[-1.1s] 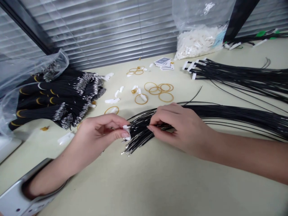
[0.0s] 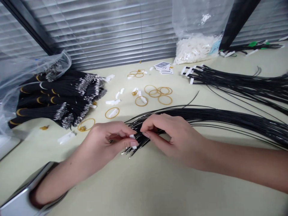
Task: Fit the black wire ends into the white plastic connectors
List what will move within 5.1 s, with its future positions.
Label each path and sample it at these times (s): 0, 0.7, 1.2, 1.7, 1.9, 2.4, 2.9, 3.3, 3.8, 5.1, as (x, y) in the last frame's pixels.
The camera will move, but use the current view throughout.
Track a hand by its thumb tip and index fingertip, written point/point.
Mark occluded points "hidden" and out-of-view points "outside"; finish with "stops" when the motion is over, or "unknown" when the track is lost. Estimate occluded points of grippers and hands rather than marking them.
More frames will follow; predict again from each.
white plastic connector: (133, 142) (131, 130) (131, 130) (131, 132) (131, 132) (130, 133) (134, 140) (132, 132) (131, 131) (135, 132)
left hand: (135, 140)/(136, 142) (132, 132)/(134, 127) (133, 132)/(134, 128) (134, 133)/(134, 128) (134, 133)/(134, 129) (133, 133)/(134, 128) (137, 141)/(138, 139) (134, 131)/(134, 128) (135, 129)/(134, 126) (137, 134)/(138, 128)
right hand: (149, 131)/(145, 136) (149, 143)/(147, 143) (153, 132)/(151, 137) (154, 127)/(154, 131) (155, 127)/(154, 132) (154, 129)/(153, 134) (154, 131)/(151, 135) (158, 150)/(156, 146) (157, 124)/(159, 127) (154, 132)/(145, 135)

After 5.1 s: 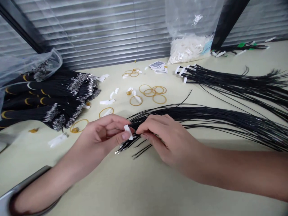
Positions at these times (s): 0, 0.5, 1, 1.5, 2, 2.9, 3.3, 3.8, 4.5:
white plastic connector: (128, 132) (129, 132) (132, 135) (135, 135) (133, 130) (132, 133) (132, 133) (133, 135) (135, 136)
left hand: (131, 134)/(131, 128) (133, 133)/(132, 128) (136, 136)/(136, 131) (142, 137)/(140, 133) (135, 132)/(135, 123) (138, 135)/(137, 129) (136, 136)/(137, 131) (137, 138)/(138, 131) (140, 139)/(142, 135)
right hand: (148, 132)/(139, 135) (148, 134)/(148, 129) (149, 137)/(141, 127) (150, 138)/(145, 137) (149, 134)/(146, 135) (150, 136)/(144, 126) (150, 138)/(143, 128) (150, 137)/(143, 126) (148, 141)/(143, 138)

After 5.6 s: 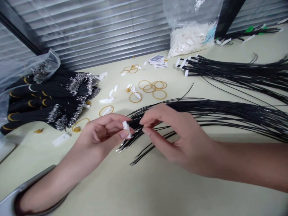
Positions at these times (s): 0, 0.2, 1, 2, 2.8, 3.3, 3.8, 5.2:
white plastic connector: (127, 129) (129, 130) (133, 133) (127, 126) (128, 127) (130, 132) (131, 134) (127, 130)
black wire with metal tip: hidden hidden hidden (143, 133) (146, 134) (145, 136) (145, 140) hidden
left hand: (132, 131)/(131, 124) (132, 132)/(132, 124) (137, 138)/(139, 131) (131, 128)/(130, 122) (131, 129)/(133, 123) (134, 134)/(135, 127) (135, 136)/(137, 130) (132, 130)/(131, 124)
right hand: (153, 128)/(145, 129) (150, 130)/(144, 131) (146, 142)/(137, 142) (150, 131)/(148, 137) (153, 132)/(156, 139) (153, 134)/(154, 140) (156, 139)/(155, 143) (145, 146)/(140, 137)

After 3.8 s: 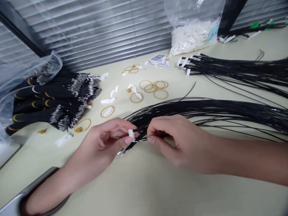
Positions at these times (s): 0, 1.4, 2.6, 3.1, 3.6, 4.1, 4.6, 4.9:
white plastic connector: (131, 135) (128, 130) (77, 22) hidden hidden hidden (118, 117) hidden
left hand: (135, 136)/(138, 130) (132, 131)/(132, 125) (198, 164)/(168, 103) (178, 114)/(179, 107) (195, 119)/(182, 93) unknown
right hand: (157, 140)/(157, 144) (146, 147)/(141, 138) (97, 52)/(96, 48) unknown

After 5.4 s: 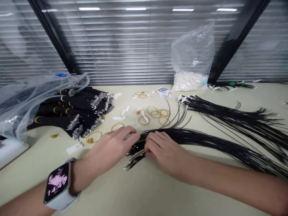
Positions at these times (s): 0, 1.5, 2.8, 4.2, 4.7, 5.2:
black wire with metal tip: hidden hidden (154, 139) (152, 148) stops
left hand: (131, 140)/(137, 140) (141, 143)/(140, 144) (142, 144)/(142, 143) (142, 144)/(143, 142) (143, 145)/(144, 143) (143, 145)/(144, 145)
right hand: (151, 148)/(151, 155) (157, 141)/(156, 144) (159, 138)/(156, 143) (157, 150)/(153, 144) (159, 153)/(154, 144) (158, 153)/(153, 141)

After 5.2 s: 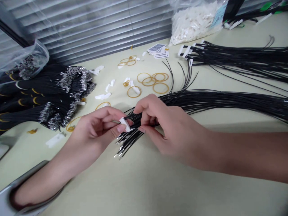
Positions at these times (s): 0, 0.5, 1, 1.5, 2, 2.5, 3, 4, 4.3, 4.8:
left hand: (128, 125)/(128, 124) (129, 126)/(130, 125) (132, 126)/(131, 124) (131, 126)/(132, 122) (131, 127)/(133, 123) (130, 128)/(130, 124) (130, 123)/(130, 119) (131, 125)/(133, 130) (127, 124)/(131, 124) (131, 125)/(136, 123)
right hand: (149, 129)/(138, 117) (151, 130)/(137, 113) (150, 128)/(138, 113) (145, 126)/(135, 111) (145, 126)/(136, 116) (146, 126)/(141, 124) (145, 124)/(139, 126) (142, 126)/(137, 129) (140, 127)/(142, 130) (144, 131)/(148, 135)

